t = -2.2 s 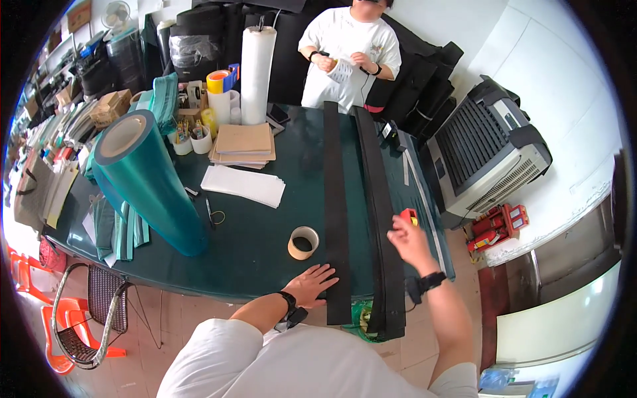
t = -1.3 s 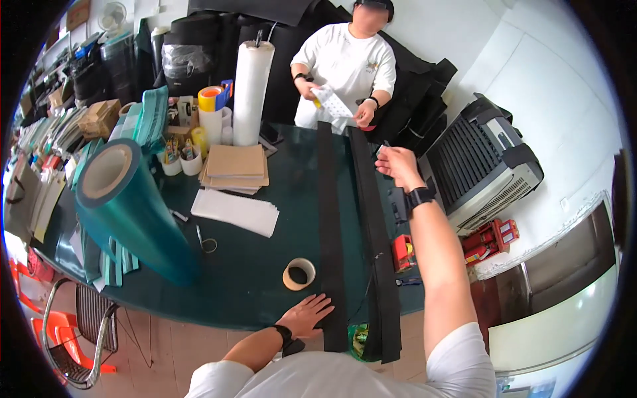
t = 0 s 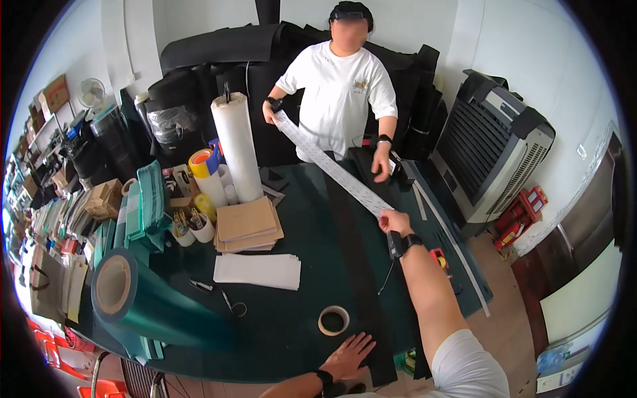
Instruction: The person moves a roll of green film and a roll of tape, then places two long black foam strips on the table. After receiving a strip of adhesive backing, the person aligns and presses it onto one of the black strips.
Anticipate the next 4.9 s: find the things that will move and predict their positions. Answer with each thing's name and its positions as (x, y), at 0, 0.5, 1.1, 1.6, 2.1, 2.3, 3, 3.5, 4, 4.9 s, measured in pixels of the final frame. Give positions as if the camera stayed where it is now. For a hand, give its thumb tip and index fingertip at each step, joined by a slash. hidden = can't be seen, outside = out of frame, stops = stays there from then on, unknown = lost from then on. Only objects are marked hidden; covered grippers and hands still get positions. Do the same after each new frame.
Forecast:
white printed adhesive strip: (333, 169) (355, 255) (376, 309) (374, 313) (374, 318) (373, 318) (371, 316) (370, 314) (368, 307) (363, 282)
left hand: (368, 366)/(373, 341) (361, 361)/(371, 336) (365, 352)/(366, 337) (360, 347)/(361, 333) (357, 347)/(359, 333) (357, 347)/(357, 329) (359, 348)/(360, 329) (359, 348)/(361, 330) (360, 348)/(363, 332) (391, 344)/(384, 325)
right hand: (381, 210)/(382, 210) (382, 325)/(382, 328) (384, 368)/(384, 371) (381, 377)/(381, 378) stops

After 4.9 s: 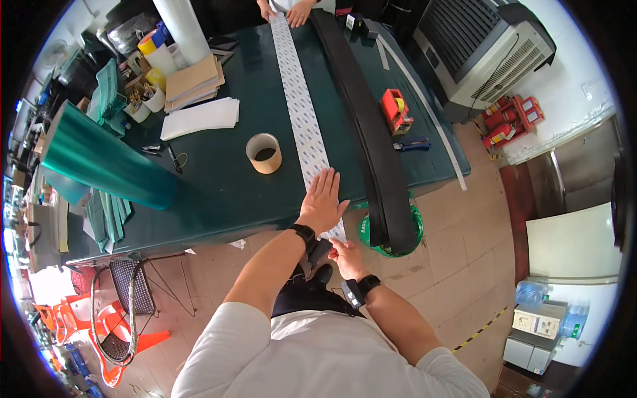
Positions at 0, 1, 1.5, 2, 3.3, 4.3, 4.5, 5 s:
cardboard tape core: (264, 153) (264, 153) (260, 150) (291, 190) (300, 212) hidden hidden (286, 223)
white printed adhesive strip: (301, 114) (304, 130) (304, 126) (306, 119) (294, 118) (276, 113) stops
left hand: (344, 199)/(335, 174) (343, 233)/(334, 202) (278, 165)/(272, 154) (297, 202)/(289, 196) (318, 217)/(319, 207) (299, 217)/(302, 205) (301, 217)/(302, 204) (309, 234)/(307, 211)
right hand: (331, 240)/(332, 245) (333, 240)/(332, 245) (332, 232)/(330, 233) (329, 222)/(327, 223) (327, 218)/(321, 225) (312, 222)/(323, 223) (313, 220)/(329, 223) (312, 224)/(315, 213)

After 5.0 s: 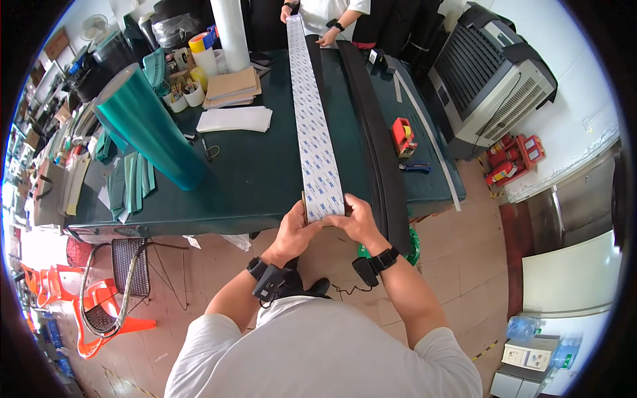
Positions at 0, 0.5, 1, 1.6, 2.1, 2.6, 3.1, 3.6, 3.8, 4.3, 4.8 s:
cardboard tape core: (306, 207) (312, 210) (298, 205) (302, 214) (305, 222) (305, 220) (306, 218) (306, 216) (307, 215) (305, 210) hidden
white printed adhesive strip: (310, 117) (316, 117) (309, 118) (309, 123) (315, 129) stops
left hand: (323, 220)/(323, 202) (320, 229)/(327, 211) (314, 201)/(304, 201) (312, 193)/(312, 204) (325, 230)/(313, 216) (320, 206)/(310, 209) (319, 201)/(316, 208) (328, 219)/(312, 213) (322, 213)/(313, 212) (325, 206)/(312, 210) (314, 198)/(318, 208)
right hand: (327, 213)/(329, 205) (329, 190)/(325, 194) (322, 196)/(317, 199) (316, 205)/(323, 210) (327, 198)/(317, 208) (327, 207)/(322, 211) (324, 205)/(325, 217) (334, 186)/(320, 203) (329, 195)/(323, 213) (328, 197)/(324, 209) (322, 213)/(325, 218)

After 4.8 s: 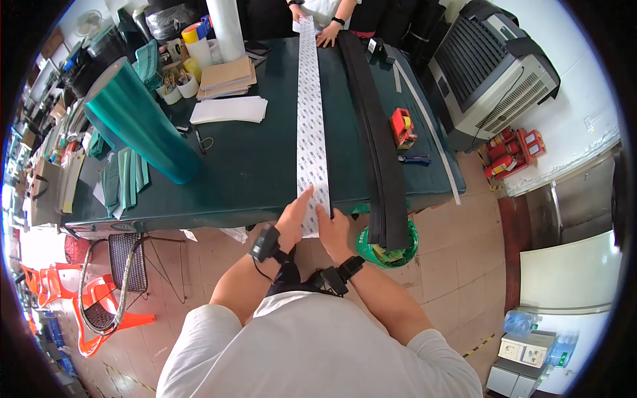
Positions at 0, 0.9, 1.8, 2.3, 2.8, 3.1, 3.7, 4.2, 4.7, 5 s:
cardboard tape core: hidden hidden hidden hidden hidden (302, 198) (305, 204) (307, 208) stops
left hand: (309, 191)/(314, 201) (314, 189)/(314, 204) (311, 182)/(311, 194) (316, 187)/(315, 191) (308, 182)/(306, 191) (318, 201)/(310, 195) (320, 195)/(315, 206) (327, 213)/(317, 217) (325, 213)/(312, 209) (328, 216)/(317, 210)
right hand: (318, 206)/(321, 211) (326, 191)/(324, 208) (333, 185)/(324, 197) (331, 187)/(326, 200) (323, 193)/(322, 201) (330, 180)/(319, 190) (327, 206)/(326, 209) (331, 198)/(324, 205) (336, 192)/(324, 201) (335, 195)/(325, 207)

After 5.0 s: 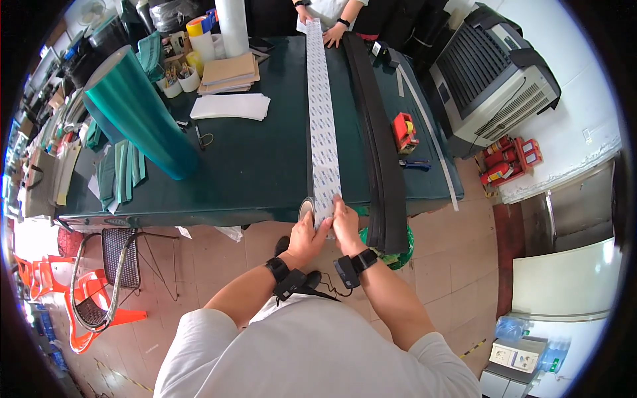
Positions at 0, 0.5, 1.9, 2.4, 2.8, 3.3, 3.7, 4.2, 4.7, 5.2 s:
cardboard tape core: (308, 211) (305, 210) (347, 231) (312, 242) (314, 241) (313, 240) (313, 239) (312, 239) (312, 239) hidden
white printed adhesive strip: (321, 123) (320, 125) (348, 150) (323, 163) (325, 162) (325, 161) (324, 161) (321, 157) stops
left hand: (328, 218)/(317, 211) (327, 207)/(313, 209) (313, 187)/(314, 169) (310, 188)/(314, 170) (308, 190)/(310, 169) stops
right hand: (335, 197)/(325, 208) (336, 201)/(325, 210) (372, 211)/(363, 214) (337, 224)/(332, 234) stops

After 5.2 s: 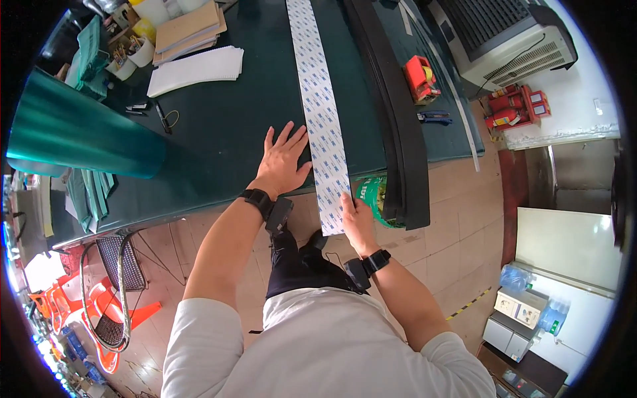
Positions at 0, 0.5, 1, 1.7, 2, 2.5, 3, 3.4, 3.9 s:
white printed adhesive strip: (320, 111) (322, 112) (320, 110) (316, 92) (316, 89) (309, 88) stops
right hand: (344, 194)/(342, 206) (343, 194)/(342, 206) (342, 194)/(341, 209) (341, 195)/(341, 210) (339, 194)/(340, 208) (335, 196)/(337, 208) (332, 199)/(336, 210) (332, 209)/(335, 219) (333, 204)/(337, 213)

